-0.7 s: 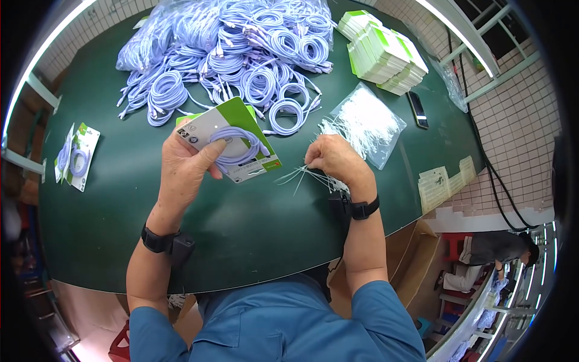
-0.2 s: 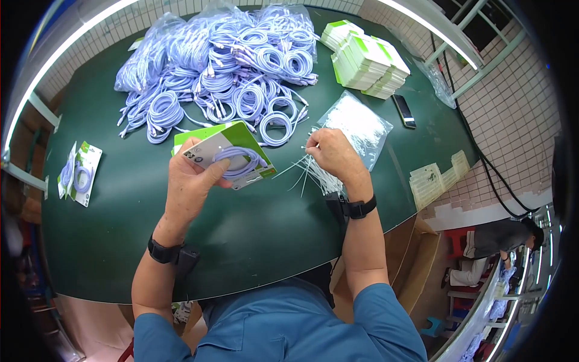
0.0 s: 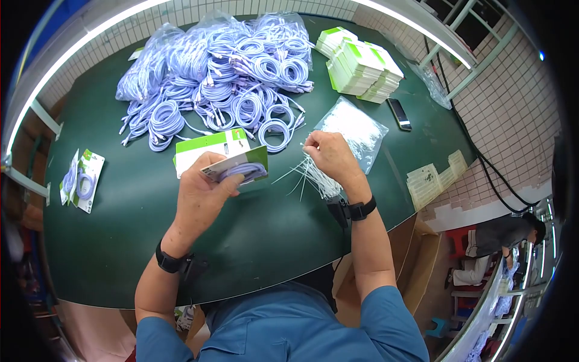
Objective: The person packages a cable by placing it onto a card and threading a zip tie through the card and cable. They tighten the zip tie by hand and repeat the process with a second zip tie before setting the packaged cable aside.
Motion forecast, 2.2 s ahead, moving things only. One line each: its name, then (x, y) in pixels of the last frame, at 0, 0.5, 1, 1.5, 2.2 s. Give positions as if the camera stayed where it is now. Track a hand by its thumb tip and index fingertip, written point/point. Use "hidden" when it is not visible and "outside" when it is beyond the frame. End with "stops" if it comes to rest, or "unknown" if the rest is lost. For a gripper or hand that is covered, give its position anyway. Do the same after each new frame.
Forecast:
green and white packaging card: (237, 167) (256, 184) (237, 190) (214, 173) (210, 171)
white zip tie: (299, 162) (296, 158) (276, 162) (260, 195) (244, 198)
left hand: (238, 178)/(234, 162) (251, 196)/(253, 181) (243, 212)/(241, 200) (226, 195)/(211, 192) (222, 198)/(212, 193)
right hand: (308, 149)/(309, 145) (293, 141)/(292, 141) (269, 153)/(270, 155) (266, 196)/(266, 192) (250, 198)/(247, 195)

